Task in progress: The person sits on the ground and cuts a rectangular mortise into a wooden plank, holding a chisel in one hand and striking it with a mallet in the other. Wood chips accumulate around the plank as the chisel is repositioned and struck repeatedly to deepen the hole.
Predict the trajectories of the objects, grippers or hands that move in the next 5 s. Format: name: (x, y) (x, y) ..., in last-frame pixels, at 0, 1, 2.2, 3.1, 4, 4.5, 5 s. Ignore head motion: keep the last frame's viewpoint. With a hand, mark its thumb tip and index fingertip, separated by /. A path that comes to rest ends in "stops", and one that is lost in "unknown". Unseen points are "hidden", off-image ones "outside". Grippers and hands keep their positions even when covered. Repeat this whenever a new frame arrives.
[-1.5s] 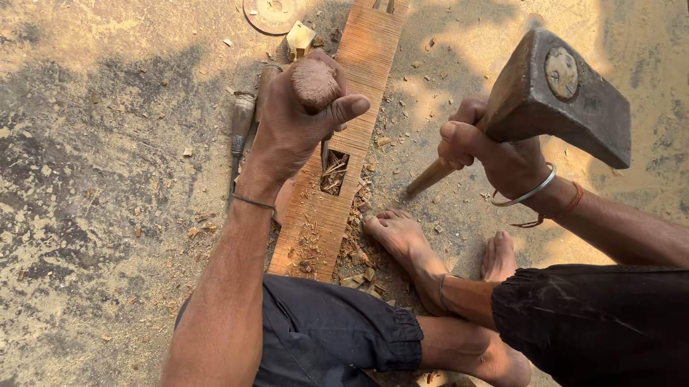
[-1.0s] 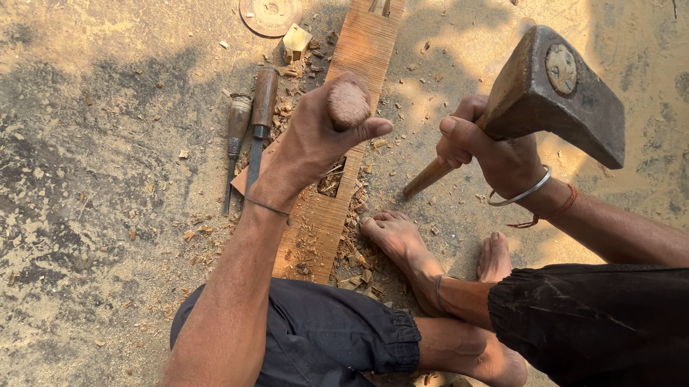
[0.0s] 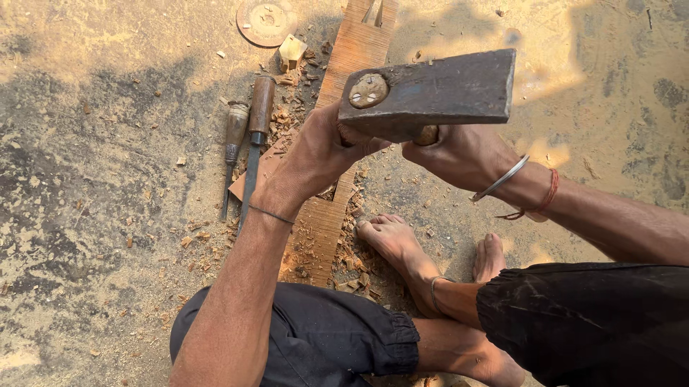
iron adze hammer with wooden handle: (420, 110) (415, 89) (398, 115) (503, 111) (510, 111) (509, 110) (483, 127)
short wide chisel with mushroomed wooden handle: (351, 133) (333, 129) (338, 155) (341, 98) (370, 111) (370, 113) (367, 122)
left hand: (392, 144)/(385, 118) (372, 144)/(354, 121) (368, 161)/(360, 139) (385, 116)/(364, 106) (406, 151)/(382, 103) (407, 153)/(382, 110) (394, 145)/(377, 120)
right hand: (401, 148)/(404, 122) (409, 138)/(428, 142) (403, 162)/(403, 137) (436, 126)/(452, 145) (448, 118)/(462, 145) (448, 119)/(462, 145) (419, 138)/(439, 164)

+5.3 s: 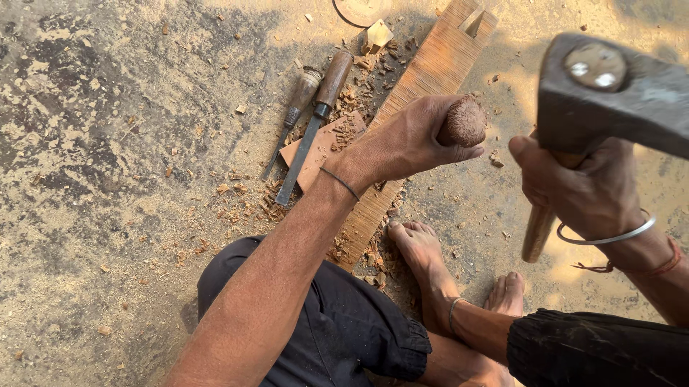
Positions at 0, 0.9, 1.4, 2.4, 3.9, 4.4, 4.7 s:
iron adze hammer with wooden handle: (581, 124) (638, 98) (640, 80) (650, 95) (608, 142) (579, 115) (526, 138)
short wide chisel with mushroomed wooden handle: (460, 126) (451, 117) (447, 119) (428, 125) (465, 128) (458, 130) (460, 138)
left hand: (483, 155)/(474, 127) (478, 146)/(467, 119) (474, 145)/(457, 122) (456, 154)/(437, 138) (495, 157)/(469, 136) (481, 156)/(470, 133) (482, 163)/(478, 138)
right hand: (518, 147)/(526, 164) (528, 122)/(540, 156) (544, 96)/(554, 131) (570, 71)/(587, 101) (531, 146)/(533, 165) (510, 145)/(522, 161) (491, 171)/(501, 167)

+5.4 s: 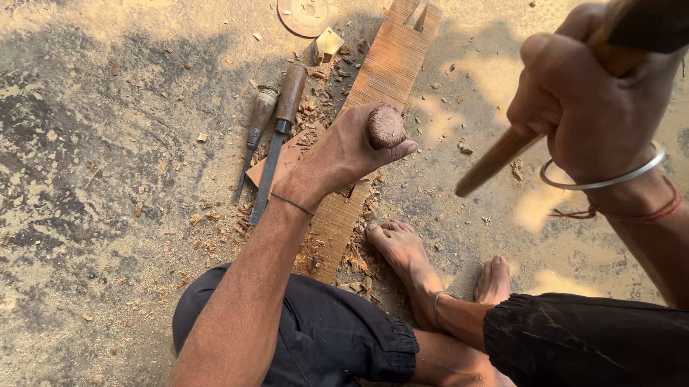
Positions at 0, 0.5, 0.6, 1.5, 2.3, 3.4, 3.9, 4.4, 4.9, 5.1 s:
iron adze hammer with wooden handle: (619, 48) (469, 104) (488, 93) (514, 98) (607, 30) (556, 136) (558, 135) (548, 125) (502, 99) (549, 90)
short wide chisel with mushroomed wooden handle: (384, 129) (374, 131) (402, 144) (401, 133) (369, 129) (400, 119) (406, 124) (408, 131) (401, 127) (399, 125)
left hand: (414, 152)/(396, 136) (417, 159)/(396, 134) (434, 159)/(417, 129) (428, 153)/(415, 130) (403, 153)/(380, 140) (436, 138)/(413, 129) (440, 144)/(418, 134) (435, 153)/(420, 134) (426, 146)/(409, 135) (424, 145)/(409, 134)
right hand: (519, 51)/(525, 95) (443, 153)/(464, 169) (450, 142)/(473, 162) (455, 135)/(463, 141) (508, 38)/(515, 84) (487, 141)/(505, 163) (496, 137)/(512, 167) (489, 124)/(508, 158) (460, 137)/(473, 141) (470, 106)/(474, 129)

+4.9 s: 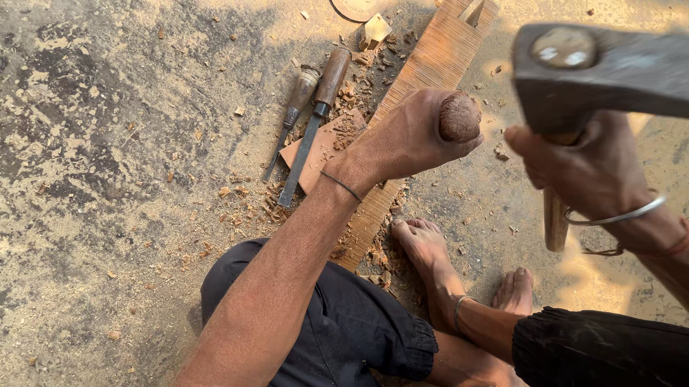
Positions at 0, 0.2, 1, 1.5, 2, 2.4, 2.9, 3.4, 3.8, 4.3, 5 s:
iron adze hammer with wooden handle: (571, 102) (633, 96) (559, 77) (522, 95) (485, 132) (597, 139) (613, 139) (604, 139) (529, 127) (517, 118) (673, 52)
short wide chisel with mushroomed wooden handle: (456, 120) (454, 118) (436, 117) (420, 127) (413, 132) (436, 86) (431, 94) (458, 132) (452, 133) (435, 126) (433, 124)
left hand: (481, 143)/(463, 130) (478, 141)/(462, 129) (461, 137)/(447, 128) (452, 147)/(432, 139) (445, 159)/(441, 137) (480, 99)/(456, 93) (473, 110)/(449, 110) (487, 147)/(470, 129) (483, 141)/(470, 132) (466, 145)/(460, 128) (461, 140)/(444, 129)
right hand: (517, 137)/(530, 143) (539, 104)/(539, 130) (513, 127)/(528, 150) (498, 154)/(510, 160) (471, 178)/(474, 150) (518, 143)/(529, 165) (537, 141)/(545, 162) (526, 143)/(534, 162) (497, 153)/(509, 135) (478, 158)/(489, 122) (573, 64)/(574, 103)

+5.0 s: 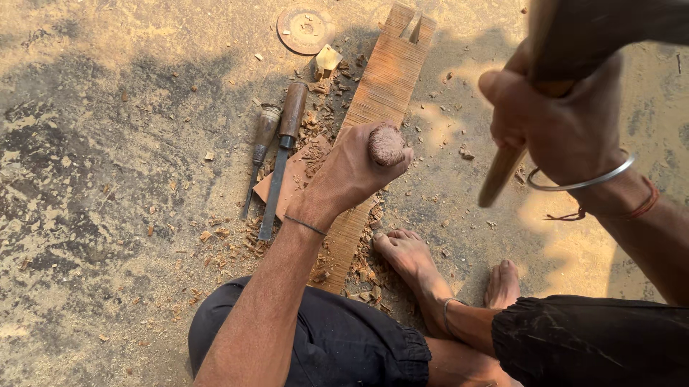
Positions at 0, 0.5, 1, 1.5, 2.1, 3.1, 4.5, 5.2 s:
iron adze hammer with wooden handle: (560, 65) (466, 124) (497, 112) (516, 105) (438, 136) (545, 175) (555, 159) (546, 165)
short wide chisel with mushroomed wooden handle: (384, 147) (377, 157) (375, 125) (390, 141) (370, 144) (407, 186) (243, 154) (243, 154)
long narrow chisel with metal-ringed wooden handle: (283, 156) (283, 156) (283, 156) (283, 156) (283, 156) (283, 156) (283, 156) (304, 79)
left hand: (412, 158)/(396, 150) (410, 164)/(398, 148) (410, 135)/(392, 135) (416, 154)/(410, 136) (409, 154)/(402, 126) (412, 202)/(411, 185) (274, 116)/(259, 102) (313, 91)/(290, 71)
right hand: (483, 84)/(493, 116) (440, 166)/(451, 151) (453, 158)/(471, 175) (457, 132)/(466, 134) (431, 167)/(434, 137) (486, 172)/(492, 192) (494, 154)/(504, 177) (486, 160)/(497, 179)

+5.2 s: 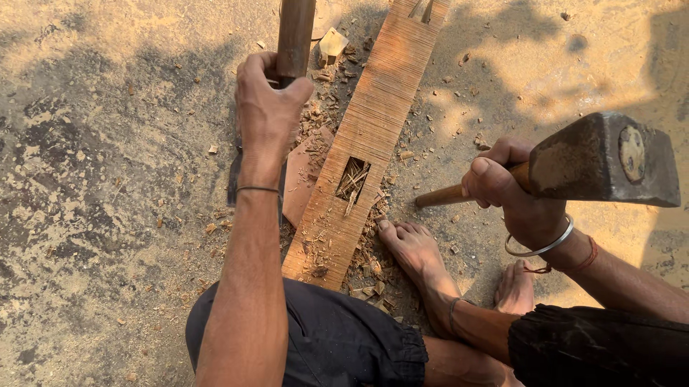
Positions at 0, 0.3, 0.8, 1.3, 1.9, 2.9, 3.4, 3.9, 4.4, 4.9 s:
iron adze hammer with wooden handle: (549, 172) (546, 165) (541, 169) (546, 165) (552, 168) (635, 99) (662, 130) outside (605, 19) (501, 68)
long narrow chisel with metal-ringed wooden handle: (291, 75) (344, 112) (336, 111) (395, 120) (378, 122) (400, 124) (401, 137) (393, 146) (386, 148) (363, 147)
left hand: (302, 86)/(278, 65) (369, 112)/(358, 74) (367, 101)/(354, 82) (394, 119)/(417, 82) (427, 145)/(414, 118) (442, 148)/(436, 113) (432, 163)/(432, 123) (424, 168)/(414, 151) (415, 168)/(403, 158) (397, 170)/(380, 162)
right hand: (482, 165)/(494, 186) (480, 159)/(495, 184) (476, 163)/(488, 185) (481, 158)/(495, 182) (483, 163)/(495, 187) (561, 92)/(585, 142) (391, 223)/(400, 223) (521, 134)/(518, 126) (534, 132)/(562, 134) (489, 143)/(525, 157)

